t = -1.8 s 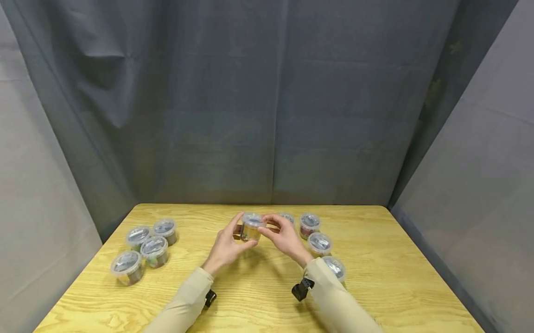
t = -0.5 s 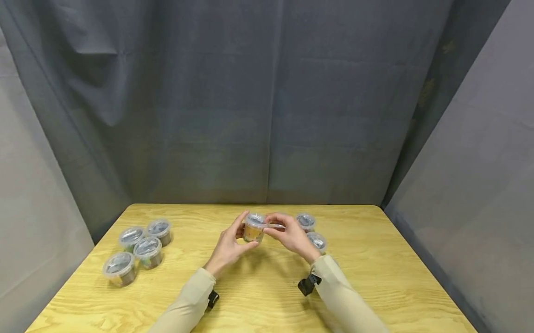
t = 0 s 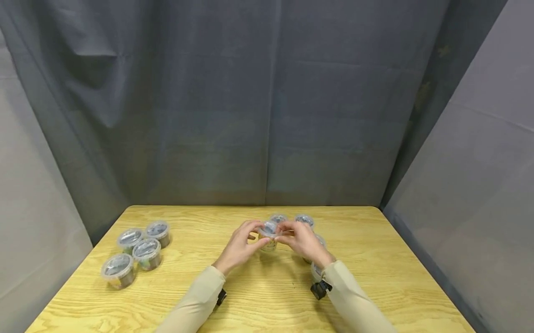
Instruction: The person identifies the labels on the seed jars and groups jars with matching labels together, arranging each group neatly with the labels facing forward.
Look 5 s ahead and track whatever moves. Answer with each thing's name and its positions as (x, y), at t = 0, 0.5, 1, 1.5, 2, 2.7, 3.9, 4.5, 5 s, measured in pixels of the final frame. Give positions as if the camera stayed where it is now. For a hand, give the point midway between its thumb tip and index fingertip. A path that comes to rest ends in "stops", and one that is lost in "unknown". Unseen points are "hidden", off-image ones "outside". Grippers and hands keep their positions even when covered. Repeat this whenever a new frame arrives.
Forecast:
clear seed jar with yellow label: (269, 234) (280, 241) (283, 247) stops
left hand: (276, 231) (283, 247) (288, 250) (288, 251) (286, 249) (274, 239) (219, 239) (185, 245) (168, 247)
right hand: (282, 235) (293, 246) (298, 249) (297, 249) (297, 246) (278, 244) (231, 250) (201, 253) (182, 253)

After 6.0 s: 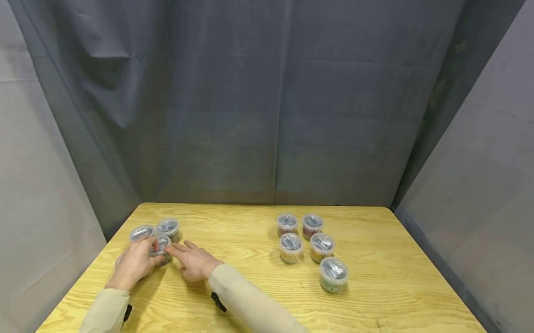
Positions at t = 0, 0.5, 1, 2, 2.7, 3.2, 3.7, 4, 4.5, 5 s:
dark seed jar with green label: (161, 250) (167, 247) (187, 240) (222, 233) (248, 228) (255, 227) (263, 230) (265, 230) (269, 231) (275, 232)
left hand: (172, 253) (177, 250) (196, 243) (230, 236) (255, 225) (264, 224) (272, 227) (275, 226) (279, 226) (282, 227)
right hand: (184, 256) (193, 251) (202, 239) (238, 233) (263, 226) (269, 225) (279, 230) (281, 231) (287, 232) (291, 232)

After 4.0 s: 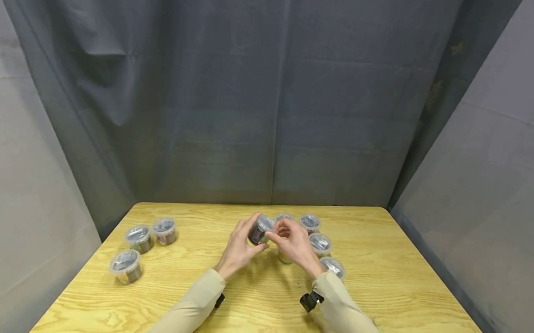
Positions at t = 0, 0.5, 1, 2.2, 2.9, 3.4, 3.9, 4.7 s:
dark seed jar with green label: (262, 230) (266, 231) (272, 231) (284, 245) (293, 269) stops
left hand: (273, 226) (276, 226) (279, 227) (292, 239) (302, 261) (300, 265) (301, 267) (292, 259)
right hand: (278, 231) (284, 232) (289, 232) (301, 245) (311, 271) (305, 274) (307, 273) (299, 261)

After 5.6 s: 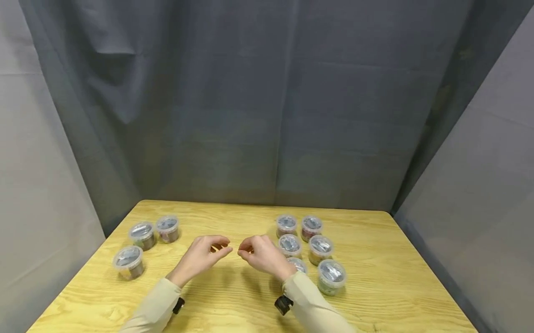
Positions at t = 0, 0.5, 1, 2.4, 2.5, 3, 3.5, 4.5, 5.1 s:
dark seed jar with orange label: (129, 263) (129, 263) (129, 263) (136, 258) (138, 256) (153, 248) (179, 240) (221, 227) (233, 229)
left hand: (241, 244) (213, 249) (186, 246) (150, 257) (154, 255) (171, 240) (194, 230) (227, 223) (239, 224)
right hand: (247, 250) (224, 252) (204, 253) (163, 265) (166, 260) (176, 241) (198, 233) (236, 222) (250, 226)

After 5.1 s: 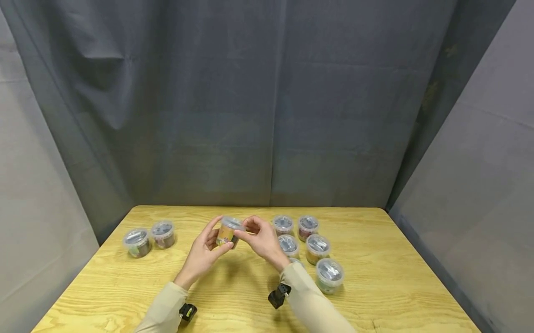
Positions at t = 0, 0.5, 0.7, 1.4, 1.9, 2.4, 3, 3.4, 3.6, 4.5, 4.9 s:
dark seed jar with orange label: (229, 232) (240, 230) (242, 231) (247, 233) (251, 233) (253, 233) (255, 234) (255, 235) (255, 235) (255, 242) (256, 245)
left hand: (236, 227) (244, 226) (246, 226) (253, 229) (258, 229) (259, 229) (263, 230) (262, 230) (261, 230) (261, 236) (259, 246)
right hand: (247, 228) (256, 228) (257, 227) (261, 227) (266, 228) (269, 228) (270, 227) (269, 228) (269, 228) (269, 238) (268, 244)

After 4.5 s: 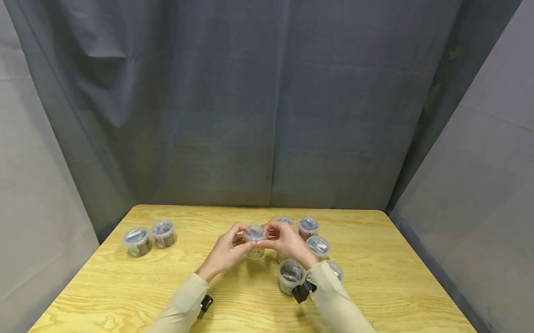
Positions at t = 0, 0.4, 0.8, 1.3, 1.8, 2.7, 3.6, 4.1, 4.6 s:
left hand: (261, 236) (259, 247) (262, 252) (262, 253) (262, 253) (238, 235) (183, 227) (177, 229) (178, 234)
right hand: (269, 238) (268, 245) (273, 246) (276, 245) (273, 244) (246, 237) (206, 240) (191, 240) (187, 241)

